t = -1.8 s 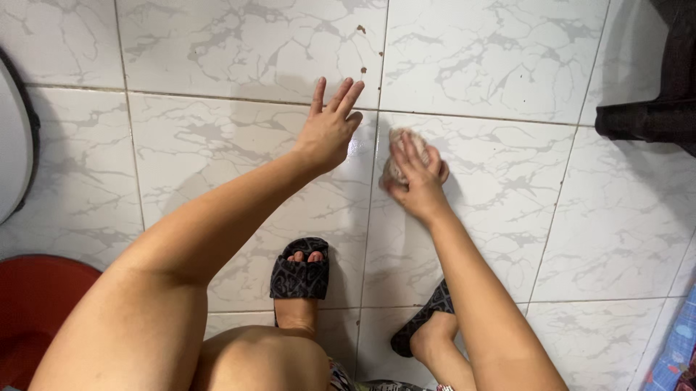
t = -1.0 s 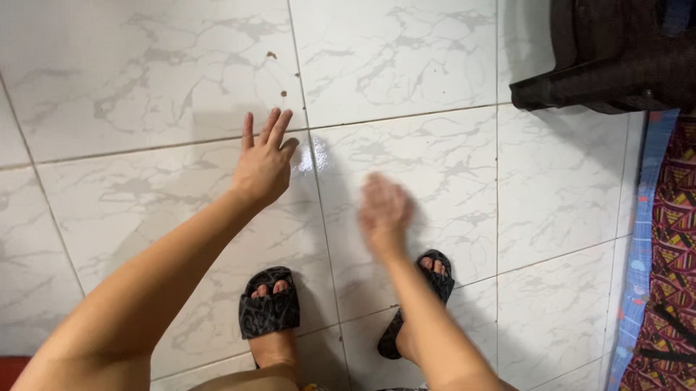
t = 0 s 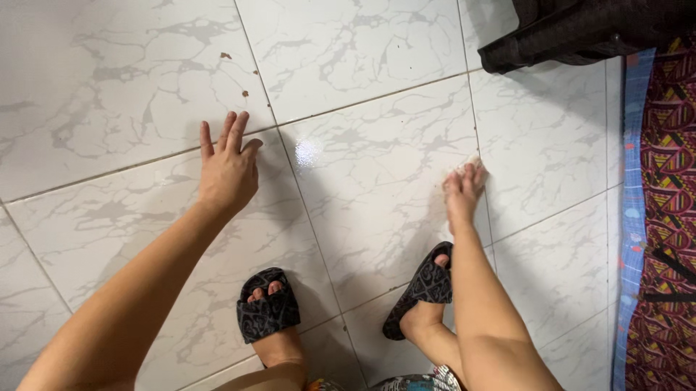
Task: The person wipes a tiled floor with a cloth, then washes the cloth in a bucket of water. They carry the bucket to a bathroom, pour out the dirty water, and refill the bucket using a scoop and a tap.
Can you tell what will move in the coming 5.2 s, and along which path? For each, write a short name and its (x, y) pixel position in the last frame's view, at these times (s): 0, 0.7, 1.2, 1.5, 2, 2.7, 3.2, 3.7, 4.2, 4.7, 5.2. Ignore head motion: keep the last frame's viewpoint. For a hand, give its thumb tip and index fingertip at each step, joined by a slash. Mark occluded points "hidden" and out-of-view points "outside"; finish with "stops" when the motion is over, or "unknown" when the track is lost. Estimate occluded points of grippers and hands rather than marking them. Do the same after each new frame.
beige cleaning cloth: (469, 174) (408, 103) (381, 38) outside (308, 185) hidden hidden hidden hidden outside outside
left hand: (251, 158)/(256, 143) (252, 155)/(245, 131) (240, 131)/(217, 94) (239, 139)/(222, 107) (248, 170)/(188, 163) unknown
right hand: (453, 171)/(471, 160) (377, 119)/(391, 92) (366, 69)/(369, 35) (329, 17)/outside (292, 171)/(281, 154) unknown

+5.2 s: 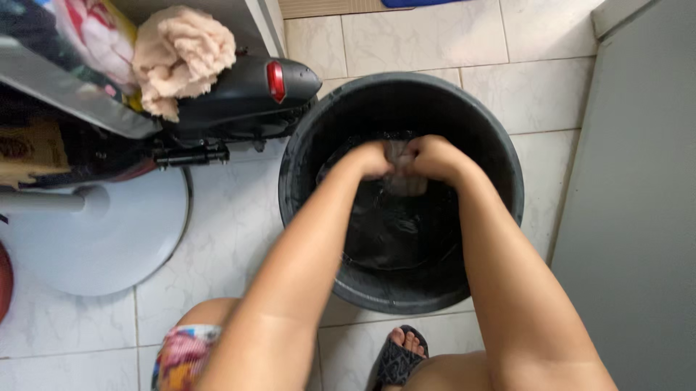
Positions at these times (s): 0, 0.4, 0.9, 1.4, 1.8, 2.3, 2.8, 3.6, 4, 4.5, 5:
beige cleaning cloth: (402, 169) (394, 194) (398, 189) (407, 179) (391, 180) (393, 181) (393, 177) (377, 192) (428, 136) (404, 161) (374, 161)
left hand: (406, 166)/(406, 163) (366, 193)/(366, 181) (364, 192)/(371, 172) (406, 173)/(405, 157) (367, 177)/(361, 161) (375, 160)/(374, 146) (391, 137)/(383, 133) (394, 140)/(393, 148) (430, 107)/(431, 68) (368, 145)/(396, 151) (389, 146)/(397, 156)
right hand: (408, 168)/(408, 162) (416, 202)/(419, 194) (411, 165)/(415, 160) (429, 162)/(427, 136) (407, 177)/(420, 168) (417, 158)/(417, 150) (432, 144)/(434, 130) (394, 201)/(391, 154) (403, 171)/(393, 153) (420, 144)/(428, 145) (371, 165)/(378, 164)

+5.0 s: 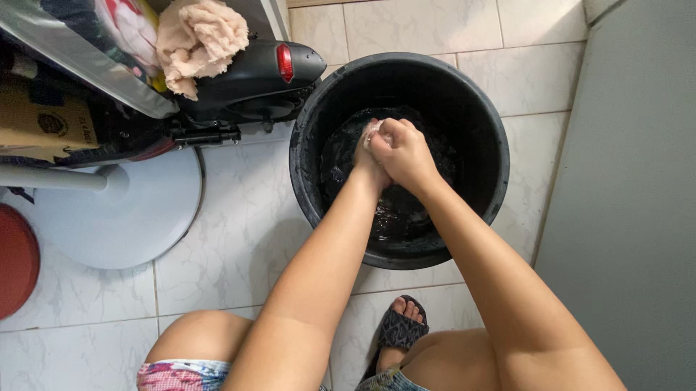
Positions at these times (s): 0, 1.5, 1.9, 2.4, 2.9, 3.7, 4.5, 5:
beige cleaning cloth: (375, 135) (383, 130) (381, 163) (389, 139) (389, 158) (405, 159) (388, 186) (380, 138)
left hand: (389, 123)/(396, 132) (386, 129)/(382, 129) (361, 156)/(366, 152) (388, 111)/(389, 137) (374, 115)/(385, 128) (408, 144)/(408, 119) (366, 147)/(366, 138) (356, 87)/(368, 83)
right hand: (372, 135)/(379, 136) (377, 138)/(381, 139) (387, 178)/(386, 158) (369, 142)/(377, 138) (399, 147)/(406, 143) (435, 154)/(435, 128) (410, 159)/(409, 151) (440, 104)/(447, 90)

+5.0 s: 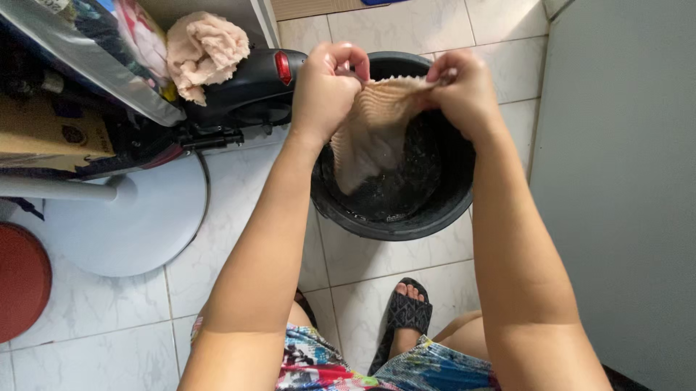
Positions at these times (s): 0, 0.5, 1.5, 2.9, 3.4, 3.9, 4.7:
beige cleaning cloth: (375, 125) (375, 143) (386, 148) (381, 150) (367, 141) (386, 145) (367, 140)
left hand: (352, 80)/(363, 76) (395, 189)/(405, 184) (367, 123)/(385, 138) (359, 122)/(380, 132) (361, 116)/(377, 131) (352, 116)/(363, 130) (369, 117)/(380, 131)
right hand: (424, 93)/(430, 80) (425, 153)/(418, 149) (376, 131)/(379, 127) (376, 136)/(379, 128) (358, 129)/(366, 136) (389, 164)/(390, 147) (350, 125)/(364, 123)

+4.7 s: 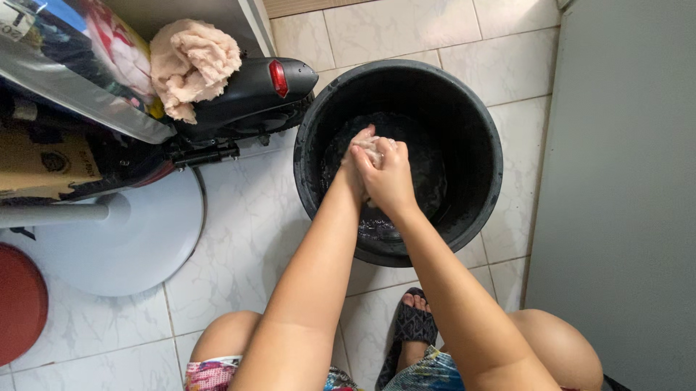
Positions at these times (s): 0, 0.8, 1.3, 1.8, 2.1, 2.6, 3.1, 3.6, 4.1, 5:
beige cleaning cloth: (371, 154) (380, 167) (373, 150) (379, 151) (375, 145) (384, 162) (380, 158) (374, 144) (378, 156) (386, 170)
left hand: (371, 126)/(384, 141) (361, 129)/(376, 144) (376, 121)/(375, 145) (370, 128)/(381, 134) (366, 158)/(365, 145) (362, 175)/(364, 156) (369, 129)/(380, 142) (375, 134)/(377, 145) (359, 178)/(356, 157) (369, 167)/(355, 153)
right hand: (353, 146)/(367, 141) (385, 178)/(390, 168) (356, 150)/(369, 145) (386, 142)/(392, 146) (381, 178)/(389, 150) (399, 175)/(406, 149) (387, 155)/(389, 140) (370, 146)/(374, 146) (393, 185)/(394, 156) (407, 176)/(405, 145)

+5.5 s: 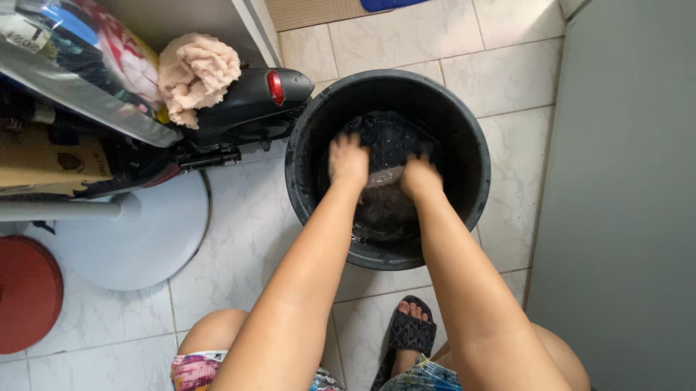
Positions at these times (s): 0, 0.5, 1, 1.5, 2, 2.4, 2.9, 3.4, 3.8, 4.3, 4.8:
beige cleaning cloth: (384, 185) (379, 196) (376, 184) (392, 179) (390, 192) (388, 189) (387, 179) (399, 128) (394, 149) (388, 164) (380, 172)
left hand: (356, 162)/(357, 154) (365, 179)/(373, 157) (364, 153)/(355, 147) (385, 135)/(379, 122) (366, 180)/(372, 153) (360, 179)/(369, 158) (382, 147)/(385, 144) (370, 101)/(385, 87) (379, 171)/(363, 129) (385, 170)/(376, 139) (367, 143)/(386, 145)
right hand: (409, 175)/(411, 156) (399, 185)/(402, 169) (393, 207)/(380, 175) (410, 157)/(414, 157) (405, 177)/(414, 175) (405, 168)/(408, 160) (390, 169)/(398, 146) (399, 161)/(399, 139) (400, 152)/(400, 127) (424, 154)/(391, 152) (359, 172)/(370, 150)

